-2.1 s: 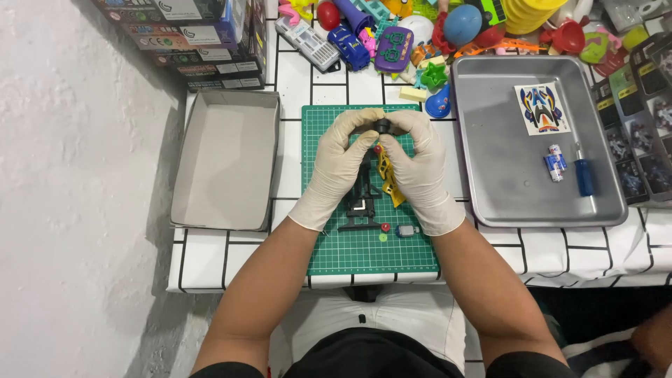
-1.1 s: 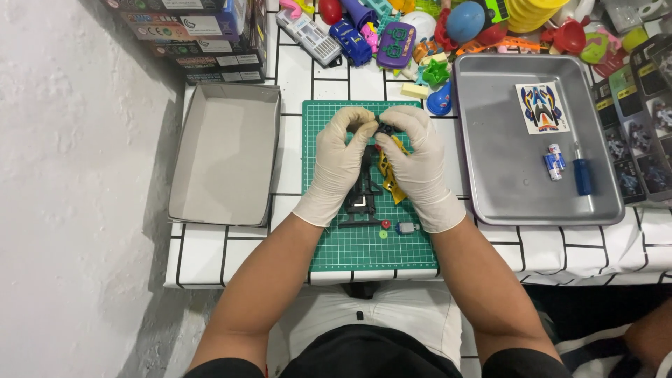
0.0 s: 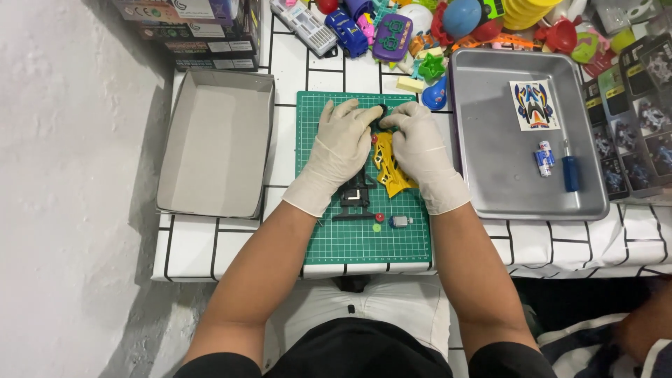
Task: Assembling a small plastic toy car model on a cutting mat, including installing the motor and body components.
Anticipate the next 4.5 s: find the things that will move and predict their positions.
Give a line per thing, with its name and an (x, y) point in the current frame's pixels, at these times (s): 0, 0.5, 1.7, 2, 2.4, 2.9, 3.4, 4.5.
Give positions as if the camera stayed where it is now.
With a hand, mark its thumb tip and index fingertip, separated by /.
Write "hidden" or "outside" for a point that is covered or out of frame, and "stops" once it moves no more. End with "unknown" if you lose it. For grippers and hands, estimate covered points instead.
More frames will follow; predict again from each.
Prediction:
black toy car chassis: (356, 191) (356, 191) (356, 191) (356, 191) (356, 191) (356, 191) (356, 191) (353, 177)
small red roller: hidden hidden hidden hidden hidden hidden (342, 191) (338, 218)
left hand: (367, 131)/(381, 111) (370, 128)/(389, 104) (325, 210)/(328, 197) (326, 208)/(327, 199) (323, 202)/(322, 205) (337, 193)/(332, 188) (340, 190)/(338, 182) (351, 181)/(350, 174)
right hand: (402, 130)/(384, 126) (408, 129)/(390, 122) (424, 132)/(422, 105) (425, 133)/(420, 108) (428, 132)/(420, 107) (337, 198)/(338, 189) (341, 192)/(339, 184) (338, 220)/(336, 210)

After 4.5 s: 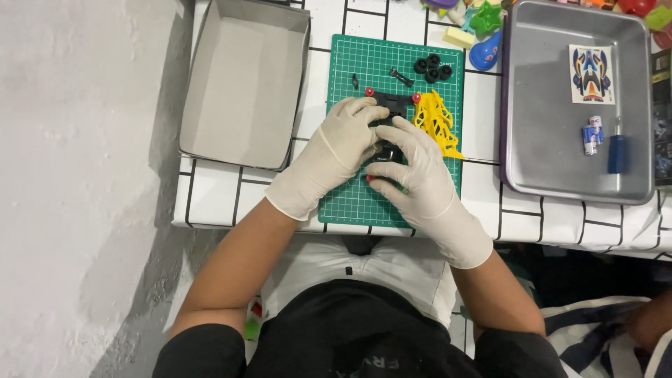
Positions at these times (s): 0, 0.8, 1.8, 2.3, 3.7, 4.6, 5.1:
left hand: (385, 139)/(384, 132) (385, 146)/(377, 140) (386, 147)/(388, 136) (382, 140)/(387, 127) (381, 137)/(392, 126) (384, 143)/(387, 132) (389, 158)/(390, 135)
right hand: (369, 179)/(368, 168) (364, 180)/(362, 171) (403, 173)/(412, 165) (476, 161)/(468, 187) (451, 163)/(445, 156) (390, 194)/(386, 184) (394, 185)/(394, 171)

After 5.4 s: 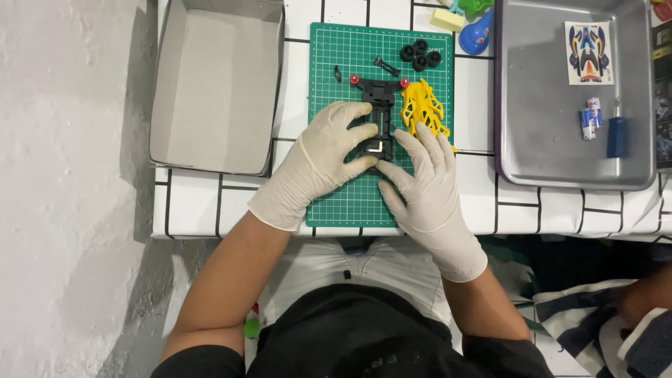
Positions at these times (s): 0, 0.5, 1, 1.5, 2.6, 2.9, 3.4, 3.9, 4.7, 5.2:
left hand: (378, 159)/(376, 132) (378, 152)/(377, 128) (376, 161)/(376, 136) (381, 152)/(377, 129) (393, 167)/(388, 160) (379, 158)/(385, 129) (369, 169)/(378, 109) (368, 167)/(375, 104) stops
right hand: (381, 180)/(381, 166) (378, 181)/(379, 174) (388, 194)/(388, 187) (383, 186)/(383, 182) (389, 169)/(393, 166) (394, 157)/(395, 153) (375, 145)/(384, 145) (379, 144)/(381, 141) stops

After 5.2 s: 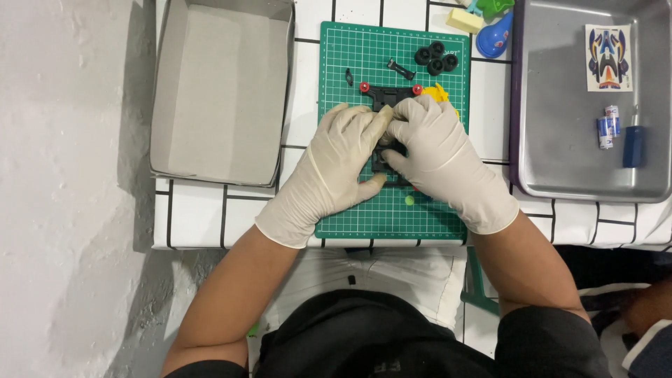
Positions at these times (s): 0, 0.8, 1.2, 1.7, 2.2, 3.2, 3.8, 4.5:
left hand: (381, 177)/(390, 108) (379, 178)/(389, 108) (380, 178)/(389, 109) (380, 178)/(390, 108) (380, 176)/(392, 106) (380, 175)/(393, 108) (373, 144)/(381, 93) (338, 148)/(334, 60)
right hand: (393, 153)/(396, 145) (392, 150)/(393, 144) (393, 151)/(391, 144) (401, 162)/(396, 162) (418, 159)/(399, 153) (444, 151)/(417, 128) (444, 131)/(460, 81) (465, 126)/(522, 78)

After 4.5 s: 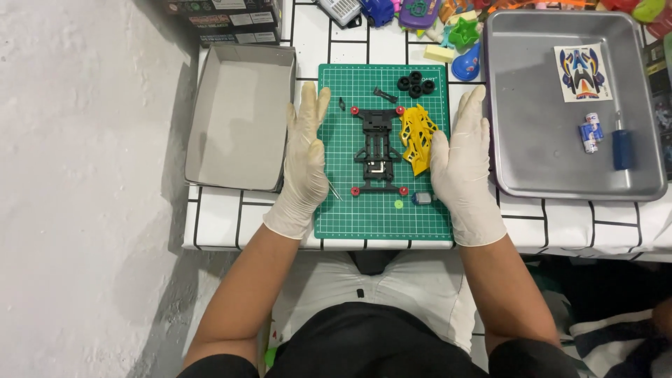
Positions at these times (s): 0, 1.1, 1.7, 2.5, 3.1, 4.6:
black toy car chassis: (378, 150) (378, 150) (378, 150) (374, 134) (377, 150) (375, 147)
small silver and blue motor: (422, 198) (422, 198) (422, 203) (378, 180) (385, 159) (369, 166)
left hand: (311, 146)/(310, 84) (327, 154)/(325, 165) (367, 169)/(363, 160) (377, 182)/(378, 171) (368, 182)/(371, 142) (367, 183)/(369, 146)
right hand: (438, 136)/(476, 90) (456, 150)/(452, 171) (423, 211)/(420, 197) (376, 186)/(379, 173) (386, 166)/(381, 150) (383, 170)/(380, 167)

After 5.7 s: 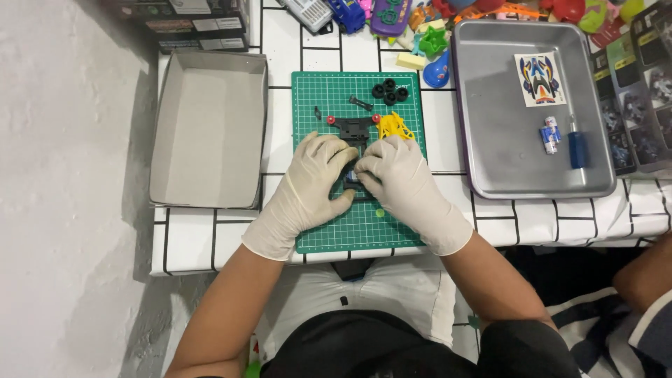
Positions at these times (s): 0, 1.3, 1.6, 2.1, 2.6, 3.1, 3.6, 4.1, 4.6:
blue and white AA battery: (552, 129) (552, 129) (548, 132) (540, 137) (418, 117) (331, 110) (346, 119) (341, 121) (334, 126)
blue and white AA battery: (548, 140) hidden (532, 152) (531, 158) (440, 140) (387, 132) (368, 121) (358, 123) (365, 140)
left hand: (352, 195)/(356, 155) (340, 163)/(339, 146) (340, 165)/(340, 148) (339, 165)/(340, 149) (377, 135)/(368, 94) (348, 114)/(349, 98) (367, 123)/(367, 107) (368, 123)/(360, 115) (344, 131)/(345, 123)
right hand: (363, 176)/(365, 174) (552, 133)/(551, 132) (547, 134)/(550, 136) (545, 144)/(540, 132) (415, 123)/(417, 98) (380, 114)/(376, 98) (378, 115)/(377, 105) (362, 130)/(359, 114) (376, 146)/(362, 131)

